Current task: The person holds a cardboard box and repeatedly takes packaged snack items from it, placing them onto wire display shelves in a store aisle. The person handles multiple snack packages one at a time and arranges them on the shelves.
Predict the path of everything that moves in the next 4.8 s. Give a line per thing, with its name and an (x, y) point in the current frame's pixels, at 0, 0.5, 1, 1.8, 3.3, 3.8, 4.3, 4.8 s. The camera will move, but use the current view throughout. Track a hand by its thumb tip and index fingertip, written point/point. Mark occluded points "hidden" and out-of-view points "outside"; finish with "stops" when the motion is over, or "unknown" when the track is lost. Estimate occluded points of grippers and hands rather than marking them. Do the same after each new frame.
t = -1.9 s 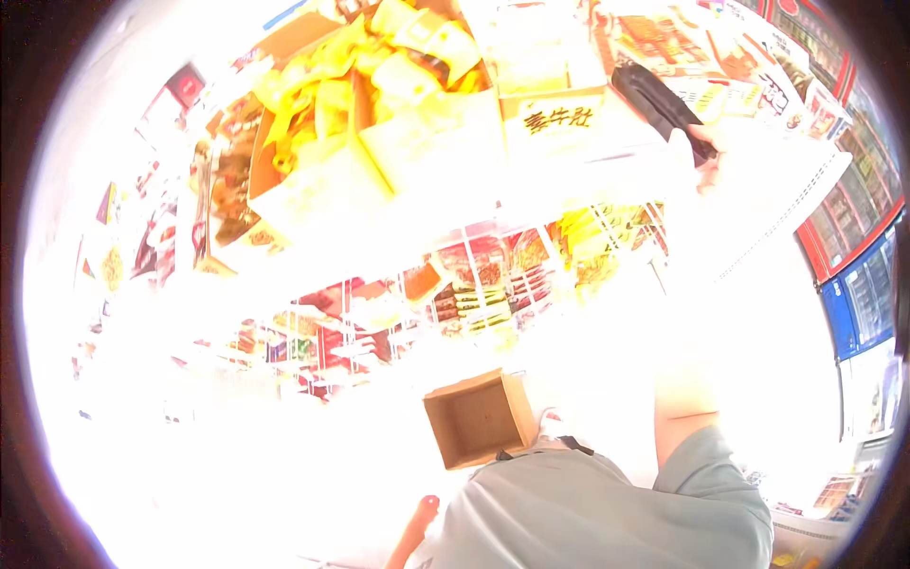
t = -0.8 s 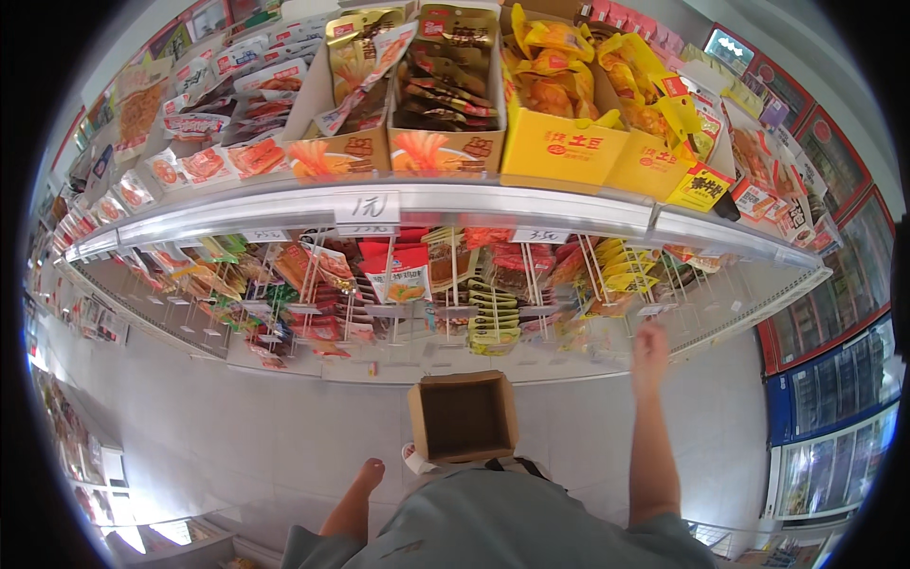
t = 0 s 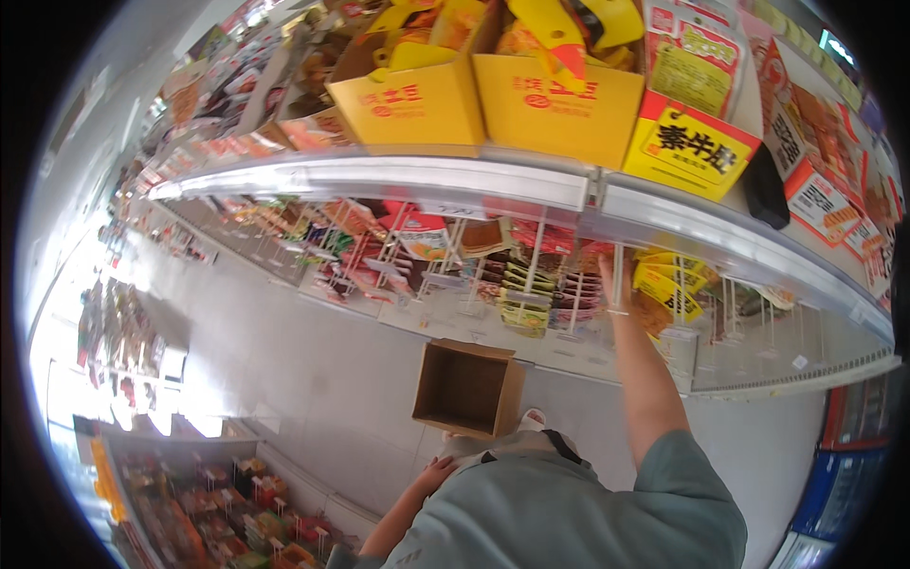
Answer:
red-topped orange snack packet: hidden (594, 251) (583, 288) (475, 393) (477, 377) stops
red-topped orange snack packet: hidden hidden hidden hidden (599, 243) (599, 243) (588, 321) (486, 363)
left hand: (455, 476)/(459, 465) (461, 472)/(455, 464) (441, 472)/(436, 462) (416, 420)/(420, 420) (438, 449)/(435, 444) (439, 472)/(439, 470) (435, 441)/(433, 437) (412, 446)/(411, 444)
right hand: (604, 259)/(619, 247) (612, 268)/(610, 267) (582, 318)/(579, 317) (478, 388)/(472, 393) (596, 268)/(606, 272) (596, 267)/(605, 270) (581, 351)/(577, 351) (492, 389)/(504, 390)

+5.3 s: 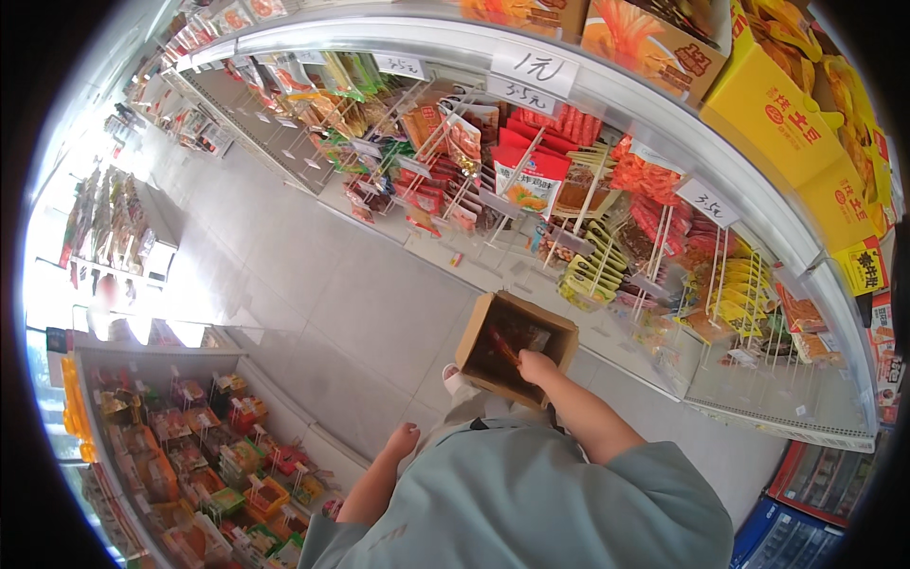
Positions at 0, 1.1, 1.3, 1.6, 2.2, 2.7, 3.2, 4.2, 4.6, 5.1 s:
red-topped orange snack packet: hidden (686, 248) (682, 245) (685, 266) (620, 352) (519, 355) (513, 347) (513, 347) (513, 347) hidden
red-topped orange snack packet: hidden hidden hidden hidden hidden hidden (690, 243) (686, 249) (670, 337) (530, 361)
left hand: (418, 429)/(415, 425) (468, 421)/(463, 415) (458, 430)/(451, 424) (455, 420)/(450, 414) (443, 407)/(440, 401) (421, 419)/(417, 414) (435, 425)/(432, 420) (455, 445)/(450, 441) (454, 406)/(450, 400) (425, 413)/(422, 407)
right hand: (520, 365)/(525, 361) (684, 250)/(707, 245) (676, 253)/(703, 250) (676, 285)/(678, 288) (624, 379)/(626, 382) (523, 349)/(527, 353) (594, 317)/(594, 312) (671, 263)/(665, 266) (654, 355)/(648, 352) (546, 362)/(555, 364)

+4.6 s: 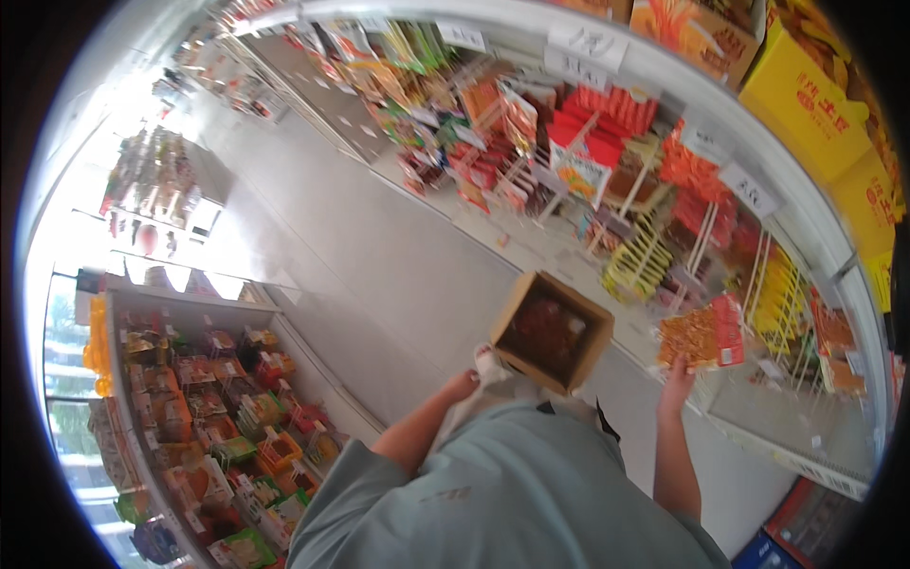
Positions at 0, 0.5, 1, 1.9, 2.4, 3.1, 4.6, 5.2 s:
red-topped orange snack packet: (700, 336) (561, 342) (546, 317) (550, 327) (550, 327) (550, 327) hidden hidden
red-topped orange snack packet: hidden hidden hidden hidden hidden (719, 261) (551, 333) (547, 329)
left hand: (480, 380)/(477, 374) (450, 384)/(448, 378) (439, 393)/(436, 388) (490, 418)/(484, 412) (491, 421)/(483, 417) (473, 408)/(469, 402) (446, 383)/(443, 377) (493, 400)/(489, 394)
right hand: (683, 353)/(677, 349) (576, 345)/(585, 349) (558, 327)/(567, 322) (730, 242)/(743, 244) (728, 236)/(737, 238) (709, 275)/(712, 281) (573, 331)/(578, 322) (714, 298)/(713, 307)

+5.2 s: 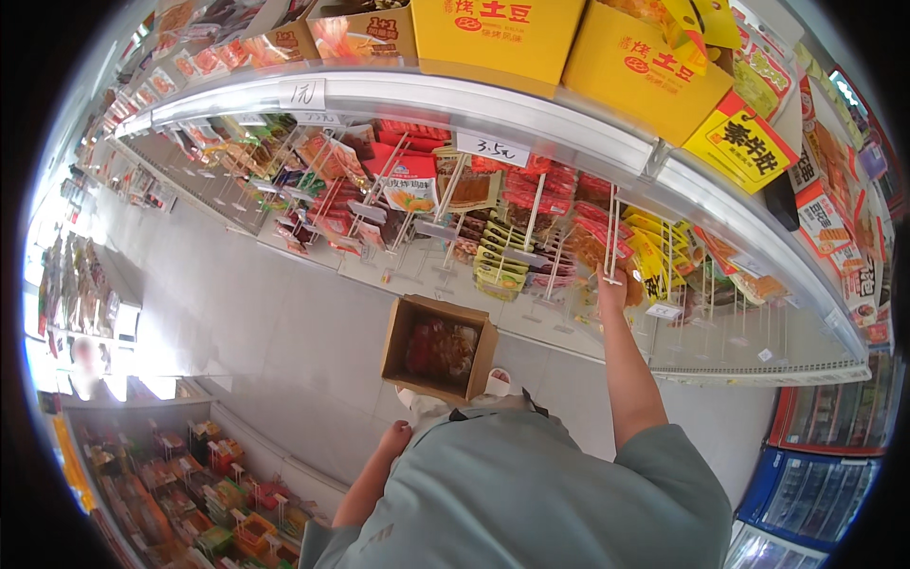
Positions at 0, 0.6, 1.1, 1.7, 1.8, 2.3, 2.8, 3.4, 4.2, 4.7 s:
red-topped orange snack packet: (596, 240) (575, 281) (544, 310) (424, 354) (434, 351) (442, 347) (442, 347) (442, 347) hidden hidden
red-topped orange snack packet: hidden hidden (598, 229) (598, 229) (598, 229) (598, 229) (600, 229) (573, 294) (423, 361) (440, 351)
left hand: (410, 427)/(407, 422) (405, 424)/(402, 419) (383, 424)/(379, 419) (365, 426)/(363, 422) (364, 427)/(362, 422) (400, 420)/(397, 414) (410, 422)/(405, 418) (392, 411)/(390, 406) (371, 432)/(369, 428) (404, 427)/(402, 422)
right hand: (598, 267)/(602, 276) (563, 304)/(555, 315) (533, 329)/(522, 339) (445, 362)/(451, 361) (445, 348)/(450, 346) (583, 267)/(587, 272) (589, 253)/(592, 263) (552, 322)/(546, 334) (438, 364)/(445, 358) (565, 261)/(573, 255)

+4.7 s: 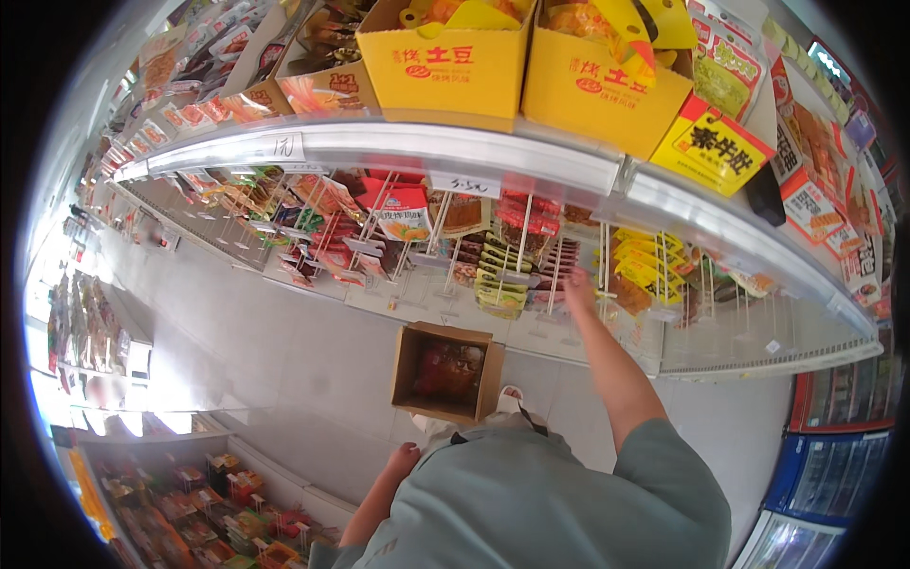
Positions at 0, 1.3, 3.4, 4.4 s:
red-topped orange snack packet: hidden (580, 316) (445, 369) hidden
red-topped dark snack packet: hidden hidden (533, 221) (418, 366)
left hand: (417, 449)/(415, 444) (428, 453)/(423, 448) (423, 447)/(421, 444) (360, 427)/(359, 426)
right hand: (566, 275)/(574, 268) (564, 360)/(562, 359) (536, 249)/(538, 247) (444, 367)/(446, 366)

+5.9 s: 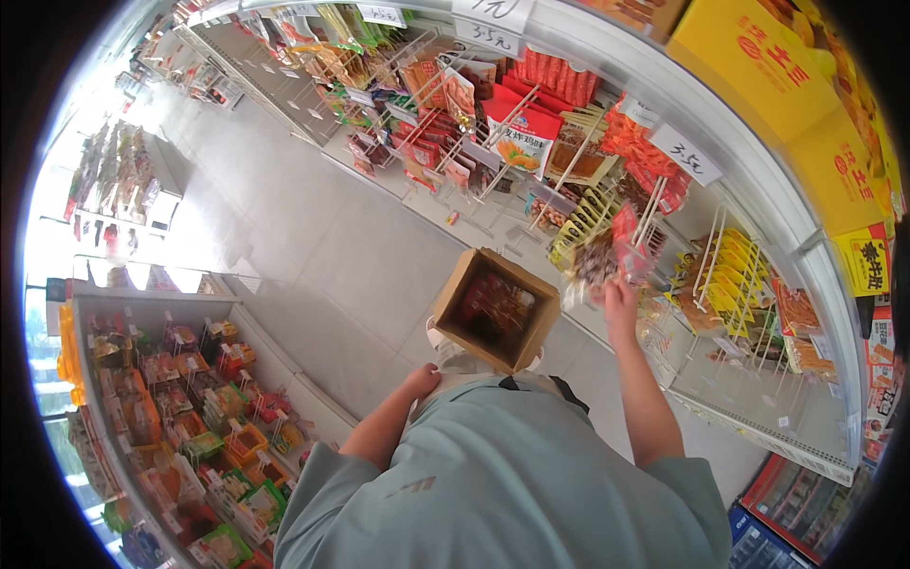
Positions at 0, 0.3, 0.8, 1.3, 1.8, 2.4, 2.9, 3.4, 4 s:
red-topped dark snack packet: (609, 257) (513, 300) (480, 318) (498, 306) (498, 306) hidden hidden hidden hidden
red-topped dark snack packet: hidden hidden hidden (647, 195) (642, 196) (506, 304) (471, 317) (498, 308) (498, 308)
left hand: (438, 373)/(437, 370) (421, 352)/(421, 348) (416, 346)/(421, 331) (441, 355)/(454, 337) (447, 363)/(450, 333) (441, 358)/(451, 334) (439, 361)/(451, 336) (448, 360)/(453, 334) (462, 377)/(456, 356)
right hand: (608, 280)/(602, 289) (536, 329)/(543, 326) (481, 326)/(482, 327) (608, 257)/(615, 254) (636, 223)/(635, 224) (542, 334)/(547, 332) (477, 333)/(472, 333) (549, 338)/(549, 336) (650, 203)/(662, 203)

